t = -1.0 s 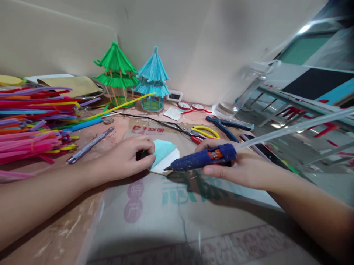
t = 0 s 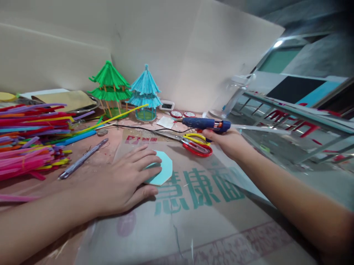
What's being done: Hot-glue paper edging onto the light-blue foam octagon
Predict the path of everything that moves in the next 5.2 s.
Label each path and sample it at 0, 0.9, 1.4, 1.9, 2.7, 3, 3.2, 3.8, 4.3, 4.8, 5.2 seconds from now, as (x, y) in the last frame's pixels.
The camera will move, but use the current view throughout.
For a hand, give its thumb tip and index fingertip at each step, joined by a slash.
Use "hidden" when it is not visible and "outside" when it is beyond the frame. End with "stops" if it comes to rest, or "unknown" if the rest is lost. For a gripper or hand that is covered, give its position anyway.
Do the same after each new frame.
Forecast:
blue hot glue gun: (208, 124) (181, 117) stops
light-blue and white foam octagon: (158, 168) (155, 168) (153, 181) (142, 189) (166, 172) (164, 176) (164, 176) (163, 179) (164, 175) (163, 175) (164, 171)
left hand: (158, 189)/(162, 172) (152, 188)/(158, 152) (155, 178)/(154, 149) (153, 184)/(156, 147) (162, 166)/(158, 173) (160, 161)/(152, 177) (139, 139)/(145, 142) (147, 144)/(146, 135) (163, 167)/(164, 172) (163, 168)/(157, 170) (158, 156)/(152, 169)
right hand: (200, 131)/(199, 127) (185, 124)/(186, 120) (183, 147)/(180, 147) (170, 163)/(165, 146) (165, 166)/(159, 160) (161, 173)/(159, 166) (162, 167)/(157, 163) (162, 167)/(155, 165) (161, 169)/(155, 161) (161, 167)/(156, 163) (167, 157)/(167, 162)

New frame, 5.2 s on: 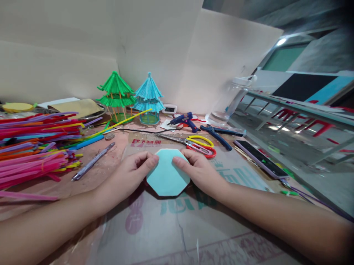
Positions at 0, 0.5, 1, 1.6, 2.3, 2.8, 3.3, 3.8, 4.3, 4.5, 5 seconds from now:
light-blue and white foam octagon: (168, 172) (170, 172) (166, 179) (166, 177) (165, 161) (164, 176) (170, 186) stops
left hand: (163, 158)/(157, 170) (158, 155)/(154, 176) (167, 171)/(167, 169) (162, 158)/(165, 171) (163, 158)/(163, 165) (165, 164)/(165, 167) (151, 153)/(153, 157) (153, 178)/(168, 168) (154, 179)/(167, 168) (155, 178)/(168, 169) (154, 182)/(165, 170)
right hand: (171, 158)/(171, 163) (170, 163)/(163, 160) (164, 172)/(163, 169) (172, 156)/(171, 171) (168, 163)/(169, 164) (165, 175)/(167, 176) (180, 151)/(171, 144) outside/(151, 216) (186, 263)/(151, 213) (180, 227)/(159, 182) (182, 213)/(161, 175)

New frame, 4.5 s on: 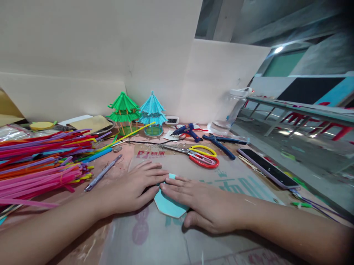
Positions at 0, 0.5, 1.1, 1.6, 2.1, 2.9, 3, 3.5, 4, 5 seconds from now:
blue hot glue gun: (185, 130) (185, 130) (185, 130) (185, 130) (185, 130) (185, 130) (185, 130) (188, 127) (211, 131) (197, 187)
light-blue and white foam octagon: (172, 195) (172, 195) (172, 195) (171, 197) (173, 196) (174, 195) (174, 195) (174, 195) (171, 189) (166, 188)
left hand: (159, 189)/(172, 180) (158, 193)/(168, 181) (159, 201)/(161, 188) (167, 226)/(169, 198) (170, 210)/(168, 206) (168, 206)/(169, 209) (167, 205)/(169, 210) (164, 206)/(163, 208) (167, 199)/(165, 203) (164, 212)/(164, 198)
right hand: (183, 238)/(162, 193) (185, 223)/(164, 186) (190, 244)/(165, 216) (186, 222)/(167, 190) (186, 219)/(168, 187) (196, 142)/(198, 130) (193, 141)/(194, 131) (191, 135)/(191, 130) (205, 139)/(204, 139) (207, 204)/(205, 199)

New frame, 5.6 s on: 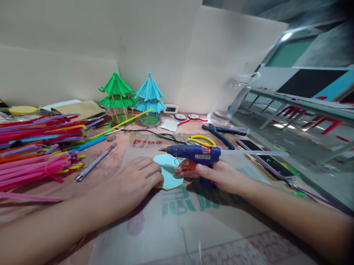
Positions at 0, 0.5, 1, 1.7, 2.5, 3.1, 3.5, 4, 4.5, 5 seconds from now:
blue hot glue gun: (196, 155) (200, 151) (200, 152) (201, 153) (204, 157) (200, 176) (199, 175) (195, 177) (186, 180) (185, 180)
left hand: (154, 180)/(156, 187) (155, 162)/(149, 160) (162, 189)/(170, 189) (153, 160)/(151, 162) (163, 184)/(163, 178) (163, 189)/(162, 183) (167, 185)/(163, 185) (162, 180)/(162, 184) (156, 176)/(162, 182) (157, 177)/(162, 181)
right hand: (195, 166)/(182, 170) (198, 163)/(187, 164) (196, 161)/(186, 166) (197, 162)/(187, 165) (200, 166)/(189, 167) (209, 193)/(204, 188) (211, 191)/(203, 187) (197, 191)/(205, 186) (188, 196)/(196, 186) (187, 195)/(195, 188)

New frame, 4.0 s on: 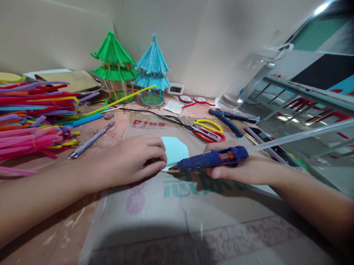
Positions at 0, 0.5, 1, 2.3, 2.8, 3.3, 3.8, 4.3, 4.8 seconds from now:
blue hot glue gun: (213, 160) (204, 162) (204, 162) (211, 162) (215, 162) (216, 158) (207, 163) (205, 164) (210, 162)
left hand: (165, 163)/(165, 166) (158, 157)/(165, 164) (159, 158)/(165, 163) (160, 159)/(165, 164) (168, 164)/(164, 167) (163, 164)/(161, 168) (162, 164)/(160, 168) (165, 164)/(161, 167) (165, 163)/(162, 167)
right hand: (206, 175)/(212, 171) (194, 180)/(202, 171) (193, 179)/(200, 172) (200, 180)/(212, 173) (208, 183)/(213, 172) (206, 175)/(213, 168) (197, 182)/(204, 174) (194, 180)/(204, 173) (199, 178)/(212, 173)

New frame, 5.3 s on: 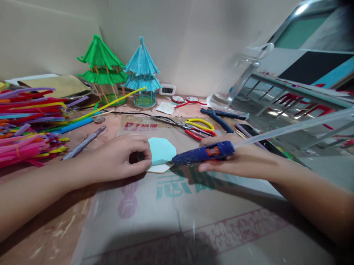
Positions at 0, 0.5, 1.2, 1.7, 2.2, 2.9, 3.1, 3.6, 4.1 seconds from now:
blue hot glue gun: (204, 154) (202, 156) (198, 158) (194, 159) (190, 156) (194, 155) (195, 153) (199, 150) (201, 149)
left hand: (150, 163)/(147, 166) (159, 161)/(157, 166) (153, 160)/(151, 165) (152, 159)/(152, 166) (152, 155)/(152, 161) (154, 155)/(151, 162) stops
right hand: (197, 173)/(205, 167) (195, 174)/(204, 167) (191, 175)/(194, 167) (186, 173)/(188, 162) (183, 171)/(186, 159) (185, 167)/(187, 154) (186, 167)/(188, 156) (191, 165)/(194, 157) (193, 161)/(196, 153)

